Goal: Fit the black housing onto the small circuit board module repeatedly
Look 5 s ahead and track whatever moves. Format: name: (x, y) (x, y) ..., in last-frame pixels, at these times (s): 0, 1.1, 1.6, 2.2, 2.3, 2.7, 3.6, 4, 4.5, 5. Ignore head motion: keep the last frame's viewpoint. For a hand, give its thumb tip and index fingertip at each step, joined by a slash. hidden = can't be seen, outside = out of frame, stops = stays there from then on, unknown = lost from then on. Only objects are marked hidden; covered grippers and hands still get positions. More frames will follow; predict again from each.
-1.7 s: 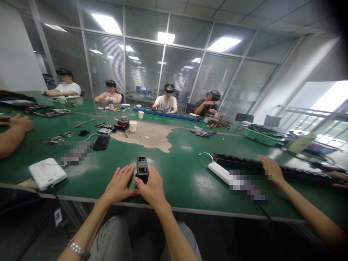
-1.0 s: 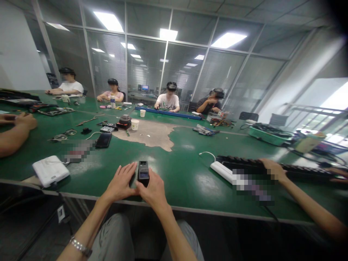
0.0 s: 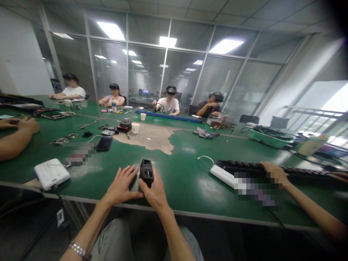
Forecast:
black plastic housing: (146, 172) (158, 177) (162, 176) (151, 171) (150, 171) (148, 172) (146, 176) (154, 162) (164, 175) (163, 179)
right hand: (142, 180)/(152, 165) (154, 189)/(164, 170) (160, 183)/(168, 169) (146, 180)/(157, 166) (145, 179)/(156, 165) (142, 179)/(154, 166) (138, 183)/(152, 169) (147, 169)/(161, 156) (158, 179)/(170, 169) (157, 187)/(172, 173)

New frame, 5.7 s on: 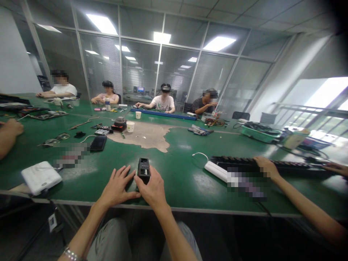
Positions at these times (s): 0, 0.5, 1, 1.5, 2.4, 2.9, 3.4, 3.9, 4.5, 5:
black plastic housing: (144, 170) (142, 172) (141, 176) (143, 168) (156, 176) (158, 176) (145, 169) (141, 170) (142, 176) (140, 174)
right hand: (138, 176)/(145, 168) (135, 182)/(148, 169) (135, 186)/(148, 170) (137, 177)/(149, 163) (152, 185)/(163, 172) (154, 183)/(163, 174) (141, 176)/(147, 167) (137, 179)/(147, 168) (135, 185)/(149, 175) (136, 182)/(146, 174)

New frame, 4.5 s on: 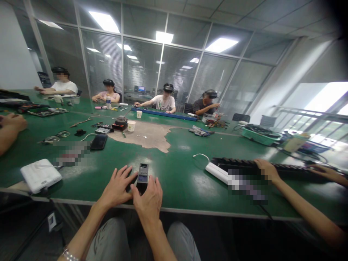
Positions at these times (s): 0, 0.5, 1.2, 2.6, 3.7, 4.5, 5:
black plastic housing: (143, 176) (142, 174) (155, 166) (150, 168) (142, 173) stops
left hand: (131, 189)/(138, 173) (132, 188)/(136, 172) (139, 191)/(137, 171) (139, 191)/(137, 172) (134, 190)/(136, 172) stops
right hand: (137, 186)/(150, 175) (138, 182)/(147, 175) (149, 173)/(159, 167) (147, 176)/(156, 170) (139, 178)/(149, 168) (139, 186)/(148, 175) (138, 185)/(148, 176)

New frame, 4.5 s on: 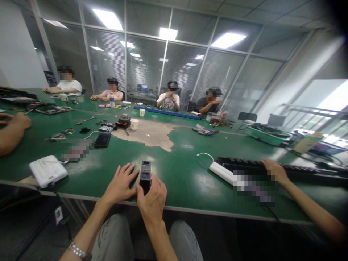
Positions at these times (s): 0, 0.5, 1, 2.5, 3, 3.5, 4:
black plastic housing: (146, 175) (146, 173) (148, 168) (163, 172) (146, 168) (145, 173) (145, 172)
right hand: (142, 184)/(152, 173) (141, 182)/(151, 175) (144, 176)/(152, 170) (160, 177)/(166, 174) (144, 172)/(149, 172) (141, 182)/(151, 176) (142, 179)/(148, 177)

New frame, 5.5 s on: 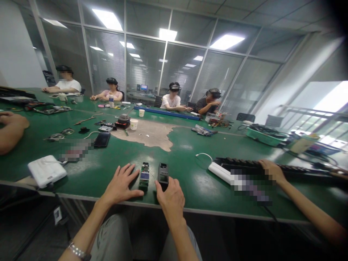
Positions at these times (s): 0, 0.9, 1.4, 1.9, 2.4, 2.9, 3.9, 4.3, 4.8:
black plastic housing: (163, 175) (144, 168) (144, 173) (145, 171) (156, 163) (163, 175) (152, 166) (144, 167) (144, 173)
right hand: (159, 181)/(168, 179) (141, 173)/(147, 172) (140, 181)/(149, 177) (142, 177)/(147, 173) (152, 169)/(158, 166) (159, 181)/(166, 178) (149, 171)/(154, 170) (141, 171)/(147, 172) (140, 181)/(152, 173)

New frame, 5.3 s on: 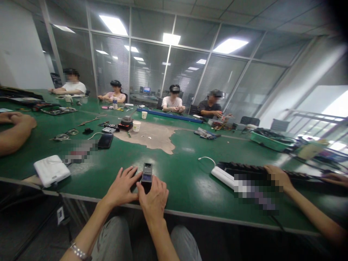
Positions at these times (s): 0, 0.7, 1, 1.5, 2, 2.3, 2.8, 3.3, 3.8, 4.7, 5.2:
black plastic housing: (147, 175) (153, 164) (162, 169) (162, 178) (163, 178) (152, 170) (148, 172) (147, 176) (147, 173) (163, 178) (163, 179)
left hand: (137, 193)/(143, 173) (143, 197)/(144, 174) (143, 198)/(143, 173) unknown
right hand: (142, 183)/(152, 177) (148, 173)/(157, 167) (156, 177)/(166, 171) (158, 187)/(170, 181) (159, 183)/(167, 179) (149, 176)/(157, 171) (144, 177)/(152, 173) (142, 185)/(155, 177) (143, 180)/(152, 173) (160, 185)/(169, 179) (158, 187)/(169, 181)

